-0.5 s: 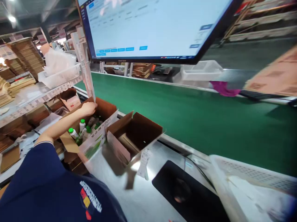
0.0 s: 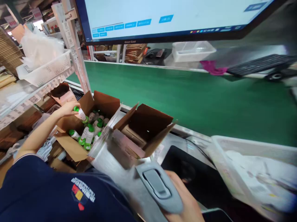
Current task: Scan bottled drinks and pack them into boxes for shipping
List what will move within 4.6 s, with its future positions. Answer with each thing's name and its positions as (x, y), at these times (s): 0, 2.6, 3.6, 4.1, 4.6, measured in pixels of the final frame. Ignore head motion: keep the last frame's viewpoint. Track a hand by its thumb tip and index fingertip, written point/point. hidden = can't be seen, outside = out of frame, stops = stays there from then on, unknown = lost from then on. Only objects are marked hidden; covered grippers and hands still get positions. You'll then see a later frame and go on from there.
gray handheld barcode scanner: (157, 186) (153, 175) (187, 196) (170, 184) (156, 173)
white drink bottle with green cap: (81, 115) (119, 135) stops
white drink bottle with green cap: hidden (93, 116) (116, 133) (127, 142) (127, 142)
white drink bottle with green cap: hidden hidden hidden (77, 132) (80, 113)
left hand: (78, 113)/(79, 110) (90, 115)/(88, 112) (127, 142)/(131, 145) (78, 129)/(80, 125) (76, 114)/(73, 109)
right hand: (156, 193)/(150, 179) (155, 178)/(142, 157) (188, 204)/(180, 178) unknown

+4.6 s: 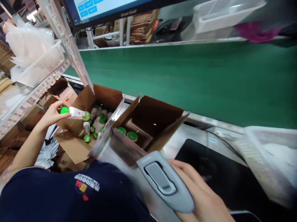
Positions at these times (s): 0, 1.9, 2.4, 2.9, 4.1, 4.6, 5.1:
gray handheld barcode scanner: (162, 180) hidden hidden hidden (218, 214) hidden hidden
white drink bottle with green cap: (76, 113) (140, 150) stops
white drink bottle with green cap: hidden hidden (88, 132) (87, 114) (130, 127) stops
left hand: (71, 115)/(68, 110) (126, 119)/(132, 116) (95, 127)/(93, 122) (75, 118)/(74, 115) (131, 124)/(136, 122) (103, 112)/(102, 108) (83, 117)/(84, 114)

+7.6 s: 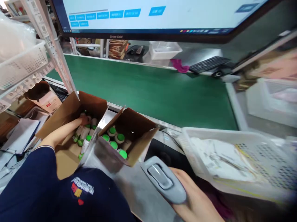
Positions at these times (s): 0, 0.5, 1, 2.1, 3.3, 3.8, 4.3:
gray handheld barcode scanner: (162, 179) (156, 187) (150, 187) (199, 193) hidden hidden (133, 173)
white drink bottle with green cap: hidden (79, 144) (78, 112) (111, 124) (130, 149) stops
right hand: (169, 191)/(154, 169) (161, 196)/(148, 180) (155, 196)/(142, 172) (184, 197)/(182, 189) unknown

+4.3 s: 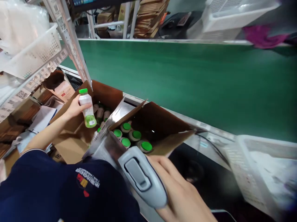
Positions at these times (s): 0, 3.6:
gray handheld barcode scanner: (141, 176) (181, 201)
white drink bottle with green cap: (87, 108) (132, 121)
left hand: (92, 105)/(87, 100) (157, 110)/(148, 89)
right hand: (146, 178)/(130, 156) outside/(189, 187)

